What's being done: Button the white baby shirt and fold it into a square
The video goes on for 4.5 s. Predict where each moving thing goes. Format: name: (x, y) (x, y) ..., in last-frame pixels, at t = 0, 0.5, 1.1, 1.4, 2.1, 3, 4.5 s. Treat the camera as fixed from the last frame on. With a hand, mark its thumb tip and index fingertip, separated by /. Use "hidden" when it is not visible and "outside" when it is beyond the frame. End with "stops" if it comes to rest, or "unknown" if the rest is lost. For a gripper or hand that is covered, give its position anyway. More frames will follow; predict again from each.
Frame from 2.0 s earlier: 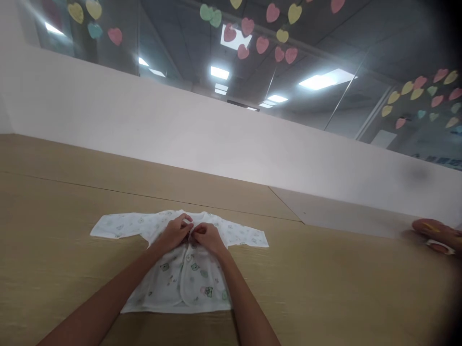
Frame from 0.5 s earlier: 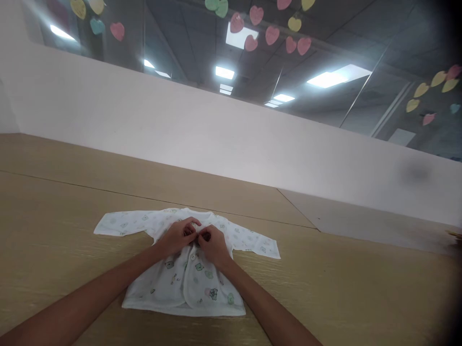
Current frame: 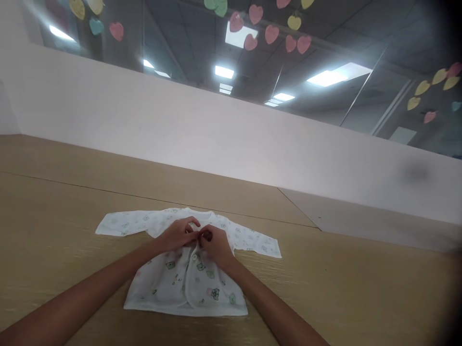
left hand: (201, 230)/(199, 229) (190, 253)/(201, 240) (192, 254)/(201, 242) (191, 253)/(203, 241) (197, 250)/(196, 243) (196, 219)/(198, 219) (195, 219)/(198, 216)
right hand: (205, 236)/(198, 235) (197, 257)/(195, 254) (199, 263)/(197, 252) (198, 260)/(198, 249) (200, 259)/(201, 246) (205, 221)/(202, 217) (202, 222)/(201, 215)

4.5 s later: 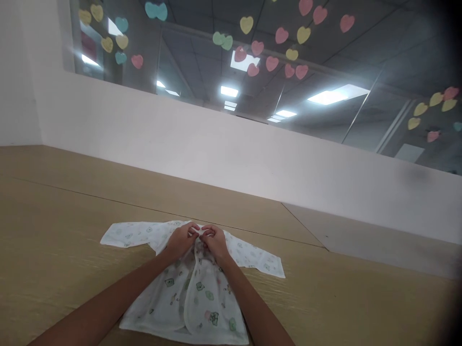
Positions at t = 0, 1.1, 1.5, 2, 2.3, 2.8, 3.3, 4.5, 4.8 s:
left hand: (196, 233)/(200, 230) (200, 242)/(203, 241) (201, 255)/(206, 244) (201, 252)/(206, 240) (201, 249)/(205, 238) (199, 251)/(204, 239) (191, 263)/(192, 261) (195, 274)/(194, 275) (193, 273)/(196, 273)
right hand: (203, 237)/(202, 229) (208, 250)/(203, 244) (203, 252)/(201, 244) (204, 253)/(199, 244) (202, 255)/(198, 244) (203, 256)/(200, 245) (195, 266)/(206, 268) (204, 271)/(204, 275) (202, 275)/(199, 274)

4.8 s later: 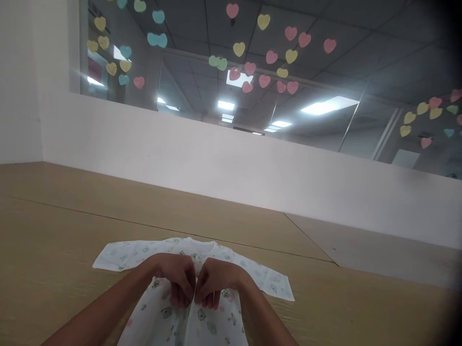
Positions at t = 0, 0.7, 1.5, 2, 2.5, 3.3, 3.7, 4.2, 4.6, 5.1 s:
white patterned baby shirt: (193, 304) (191, 305) (188, 306) (190, 297) (190, 303) (211, 268) (206, 284) (207, 283) (199, 288) (207, 285)
left hand: (192, 300)/(195, 300) (194, 300)/(202, 279) (185, 305)/(192, 292) (168, 246)/(171, 241) (154, 245)/(158, 245) (150, 247)/(155, 246) (138, 243)/(136, 246) (138, 248)/(139, 235) (136, 242)/(134, 229) (224, 285)/(229, 260)
right hand: (201, 302)/(199, 302) (200, 304)/(201, 304) (199, 299)/(203, 298) (242, 256)/(243, 252) (250, 268)/(250, 266) (280, 279)/(287, 286) (303, 304)/(307, 314) (258, 256)/(252, 241) (177, 259)/(182, 246) (244, 222)/(238, 221)

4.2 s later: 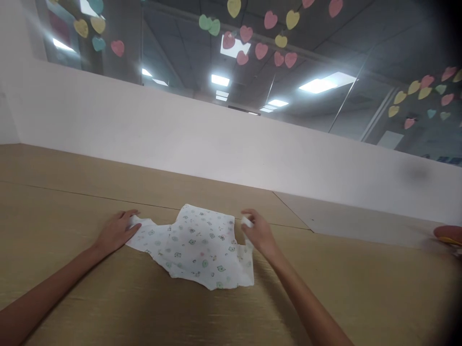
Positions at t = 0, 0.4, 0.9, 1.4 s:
left hand: (138, 223)/(138, 212) (136, 218)/(132, 207) (216, 247)/(221, 229) (156, 257)/(169, 255)
right hand: (246, 224)/(241, 213) (175, 229)/(179, 219) (233, 195)/(228, 195) (241, 280)/(223, 278)

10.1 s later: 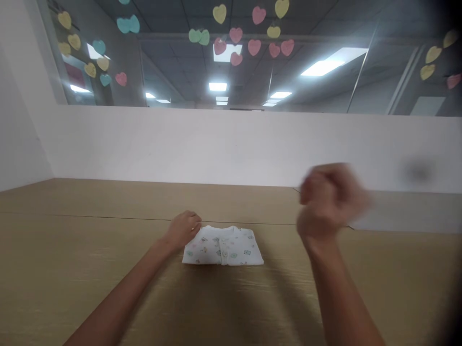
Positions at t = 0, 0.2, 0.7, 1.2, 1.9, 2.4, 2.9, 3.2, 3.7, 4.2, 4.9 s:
white patterned baby shirt: (222, 247) (222, 246) (222, 246) (233, 220) (214, 288) (217, 271) (217, 281) (217, 281) (217, 275) stops
left hand: (201, 222)/(201, 224) (198, 230)/(199, 230) (197, 225)/(200, 226) (179, 184)/(181, 183) (175, 246)/(178, 231) (165, 224)/(166, 220) (174, 221)/(178, 218) (214, 240)/(215, 243) (214, 235)/(212, 238) (212, 235)/(213, 238) (216, 235)/(216, 239)
right hand: (301, 173)/(282, 174) (244, 207)/(247, 214) (243, 228)/(251, 231) (294, 184)/(291, 190) (254, 242)/(254, 235) (262, 215)/(263, 210) (268, 224)/(271, 218) (227, 239)/(229, 236) (224, 238)/(224, 239) (221, 237)/(216, 237) (224, 236)/(221, 235)

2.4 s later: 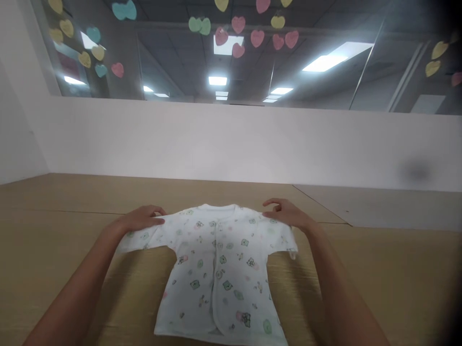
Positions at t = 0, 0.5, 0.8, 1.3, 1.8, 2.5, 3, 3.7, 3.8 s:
white patterned baby shirt: (217, 267) (217, 276) (217, 277) (217, 270) stops
left hand: (165, 220)/(166, 217) (174, 217)/(177, 215) (214, 236)/(215, 239) (214, 231)/(212, 234) (212, 232)/(213, 234) (216, 231)/(216, 235) (217, 231)/(217, 236) (214, 239)/(217, 233) (214, 242)/(217, 233)
right hand: (263, 212)/(264, 207) (268, 220)/(271, 214) (227, 235)/(229, 232) (224, 234)/(224, 235) (221, 233)/(216, 233) (224, 232)/(221, 231) (224, 232)/(221, 228) (224, 245)/(217, 234) (224, 247)/(216, 234)

